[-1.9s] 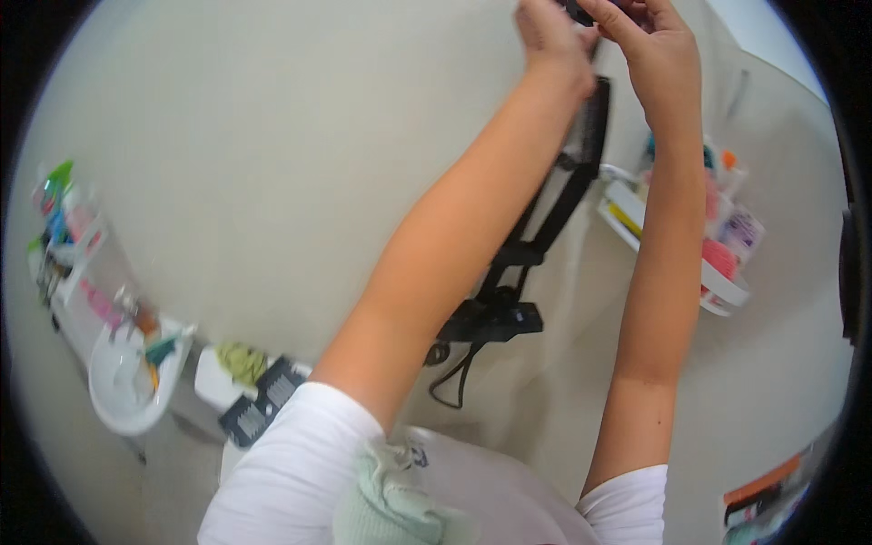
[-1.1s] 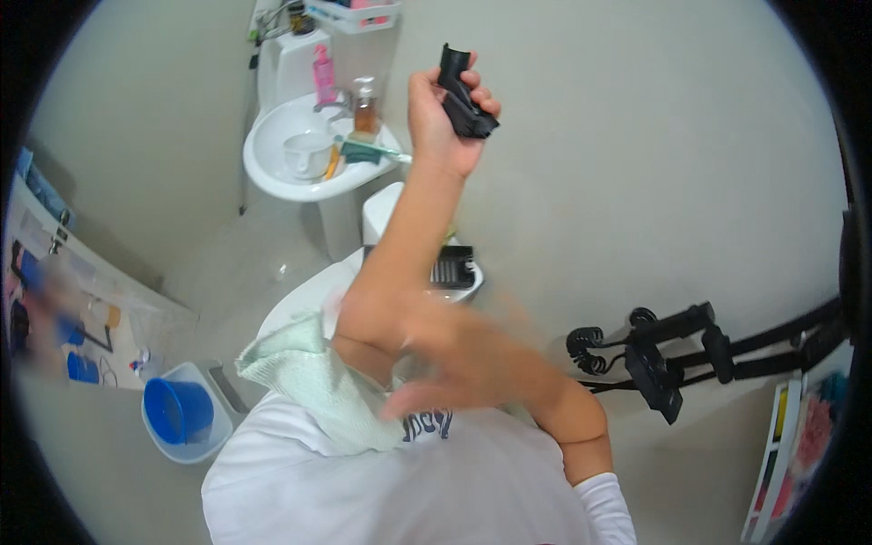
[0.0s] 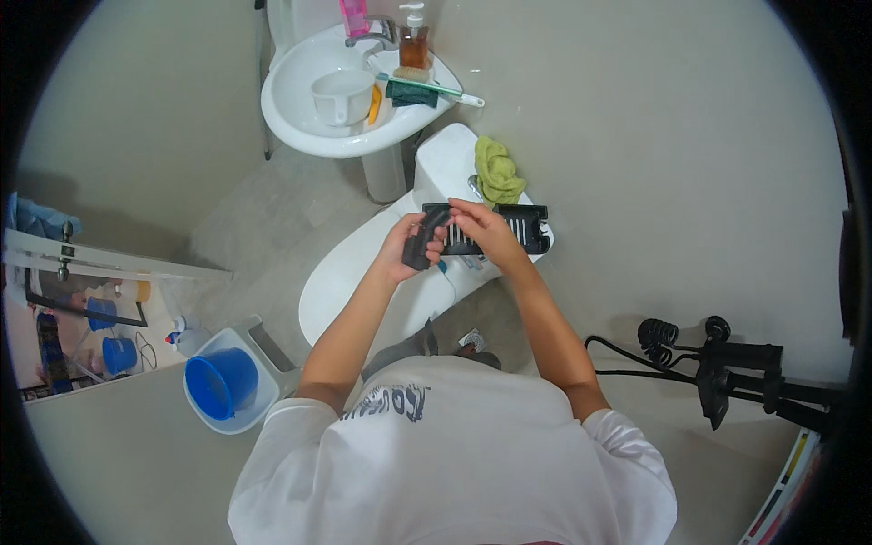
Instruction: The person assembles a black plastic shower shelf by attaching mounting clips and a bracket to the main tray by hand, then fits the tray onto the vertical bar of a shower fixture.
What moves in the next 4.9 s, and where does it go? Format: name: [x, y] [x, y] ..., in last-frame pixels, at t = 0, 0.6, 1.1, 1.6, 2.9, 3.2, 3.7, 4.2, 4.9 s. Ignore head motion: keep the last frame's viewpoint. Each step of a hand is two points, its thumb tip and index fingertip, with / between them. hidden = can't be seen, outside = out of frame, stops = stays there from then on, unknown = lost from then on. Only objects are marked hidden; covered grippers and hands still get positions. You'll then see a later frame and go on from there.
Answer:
black slotted shelf tray: [490, 229] [490, 229] [490, 229] [490, 229] [430, 291] [395, 314] [376, 289] [392, 252] [353, 265]
black angled mounting bracket: [417, 249] [431, 241] [439, 232] [446, 292] [390, 327] [351, 337] [348, 319] [379, 311] [349, 325]
small black mounting clip: [437, 215] [441, 258] [447, 260] [499, 263] [487, 278] [442, 302] [474, 306] [405, 325] [394, 332]
left hand: [422, 214]/[447, 220] [421, 224]/[439, 224] [427, 211]/[447, 214] [452, 276]/[460, 282] [389, 295]/[398, 309] [348, 300]/[360, 315] [339, 287]/[351, 294] [363, 284]/[375, 291] [317, 288]/[337, 298]
right hand: [463, 215]/[456, 204] [437, 261]/[441, 239] [449, 274]/[453, 233] [501, 272]/[506, 256] [491, 289]/[484, 279] [449, 309]/[436, 296] [457, 309]/[466, 289] [391, 310]/[386, 310] [395, 322]/[399, 323]

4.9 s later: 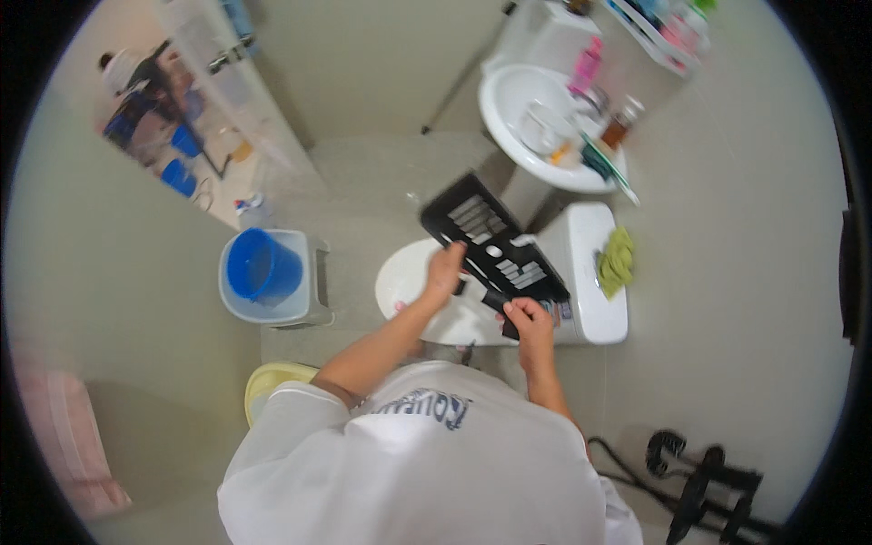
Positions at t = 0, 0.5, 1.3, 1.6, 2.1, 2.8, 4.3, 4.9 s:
black slotted shelf tray: [493, 247] [504, 271] [498, 301] [503, 307] [523, 311] [527, 317] [517, 311] [518, 307]
black angled mounting bracket: [459, 286] [467, 295] [457, 310] [463, 306] [484, 300] hidden [477, 301] [476, 298]
small black mounting clip: [501, 311] [553, 289] [547, 332] [539, 335] [547, 337] [548, 339] [541, 343] [555, 340]
left hand: [461, 241]/[463, 261] [471, 251]/[480, 245] [481, 263]/[488, 274] [498, 267]/[498, 277] [522, 267]/[526, 282] [525, 273]/[516, 284] [515, 273]/[515, 284] [514, 268]/[513, 278]
right hand: [510, 303]/[509, 307] [552, 288]/[559, 287] [534, 317]/[526, 309] [524, 322]/[520, 312] [535, 330]/[532, 306] [542, 335]/[538, 322] [549, 321]/[535, 315] [566, 346]/[564, 319]

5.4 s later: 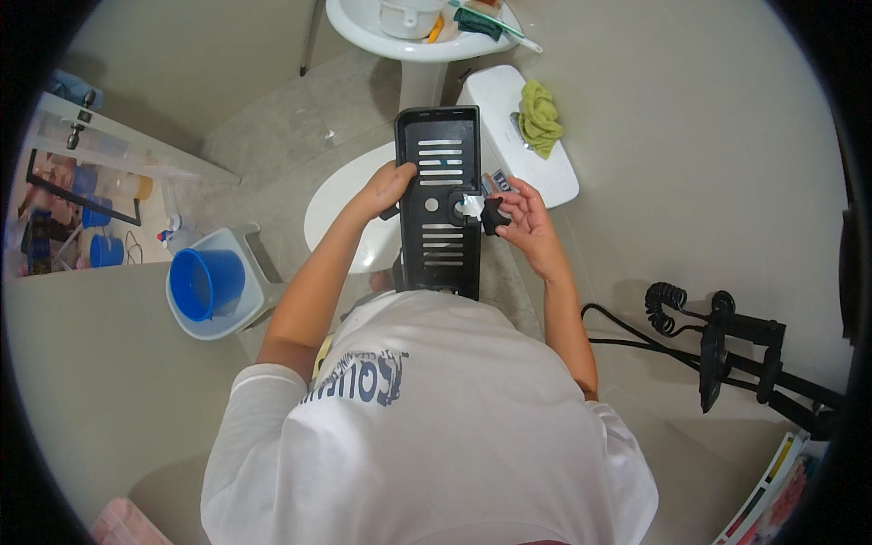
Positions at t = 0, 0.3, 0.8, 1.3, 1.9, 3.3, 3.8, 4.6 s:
right hand: [498, 228]/[501, 194] [488, 231]/[497, 194] [480, 222]/[495, 208] [495, 214]/[500, 197] [509, 203]/[508, 187] [498, 213]/[496, 217] [496, 215]/[494, 221] [487, 223]/[478, 215]

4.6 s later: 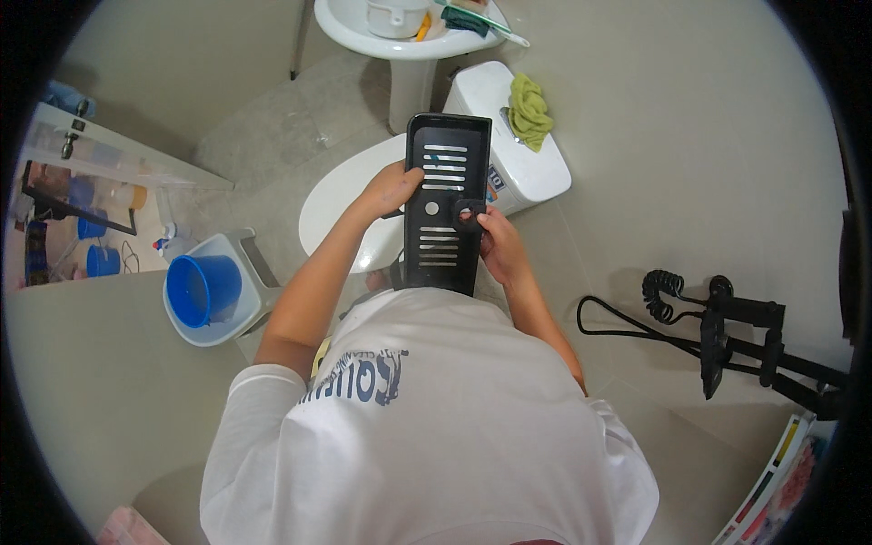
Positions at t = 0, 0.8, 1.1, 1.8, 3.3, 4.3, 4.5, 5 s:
black slotted shelf tray: [443, 206] [452, 189] [490, 195] [548, 188] [519, 152] [376, 252] [377, 244] [375, 236]
black angled mounting bracket: [392, 214] [406, 202] [435, 206] hidden hidden hidden hidden hidden
small black mounting clip: [477, 215] [478, 196] [507, 190] [546, 181] [447, 134] [430, 143] [424, 131] [421, 130]
left hand: [419, 170]/[421, 179] [423, 153]/[434, 152] [461, 152]/[463, 177] [524, 172]/[524, 163] [487, 137]/[491, 145] [344, 255]/[350, 253] [349, 247]/[353, 246] [340, 238]/[348, 239]
right hand: [480, 216]/[472, 208] [480, 214]/[488, 185] [528, 201]/[516, 191] [593, 190]/[578, 184] [592, 179]/[582, 173] [431, 143]/[433, 145] [424, 135]/[429, 135] [438, 143]/[439, 142]

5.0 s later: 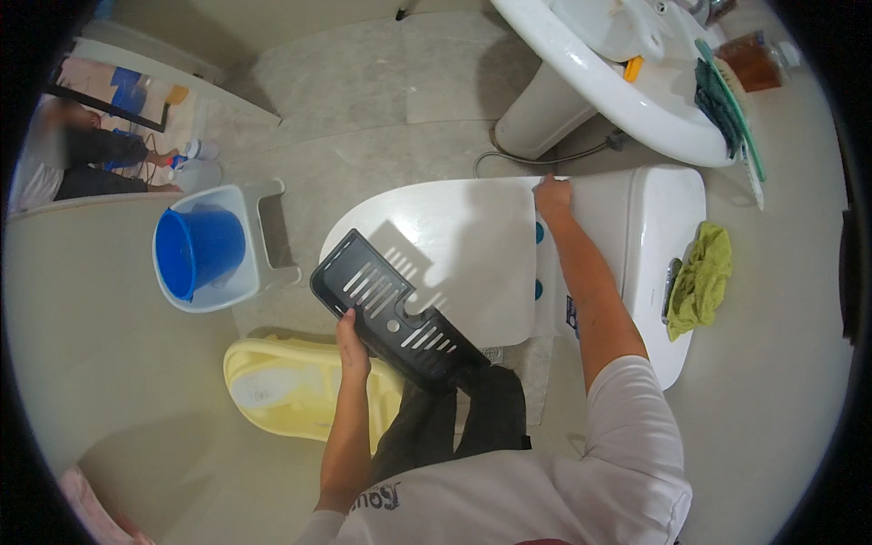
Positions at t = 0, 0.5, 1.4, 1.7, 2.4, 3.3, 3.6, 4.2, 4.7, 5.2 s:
black slotted shelf tray: [396, 319] [424, 310] outside outside outside outside [625, 314] [98, 105] [55, 126] [95, 190]
small black mounting clip: [531, 206] [524, 272] outside hidden outside hidden hidden outside outside [752, 430]
left hand: [345, 309]/[359, 302] [364, 294]/[382, 284] outside/[567, 477] outside outside/[581, 492] outside/[690, 438] [250, 223]/[452, 98] unknown
right hand: [544, 194]/[546, 191] [531, 259]/[536, 252] outside outside outside outside unknown

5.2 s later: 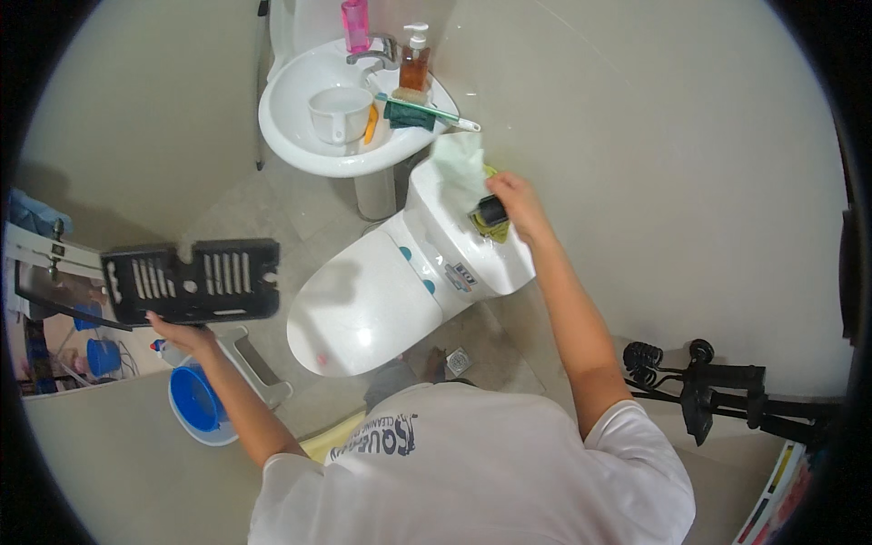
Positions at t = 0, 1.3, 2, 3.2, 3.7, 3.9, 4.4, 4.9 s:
black slotted shelf tray: [191, 283] [792, 309] hidden hidden hidden hidden hidden hidden
small black mounting clip: [492, 210] [777, 412] hidden hidden hidden hidden hidden hidden
pale mint cloth: [459, 163] [530, 218] stops
left hand: [149, 313]/[156, 286] [759, 315]/[754, 277] unknown
right hand: [487, 183]/[484, 187] [759, 427]/[778, 427] unknown

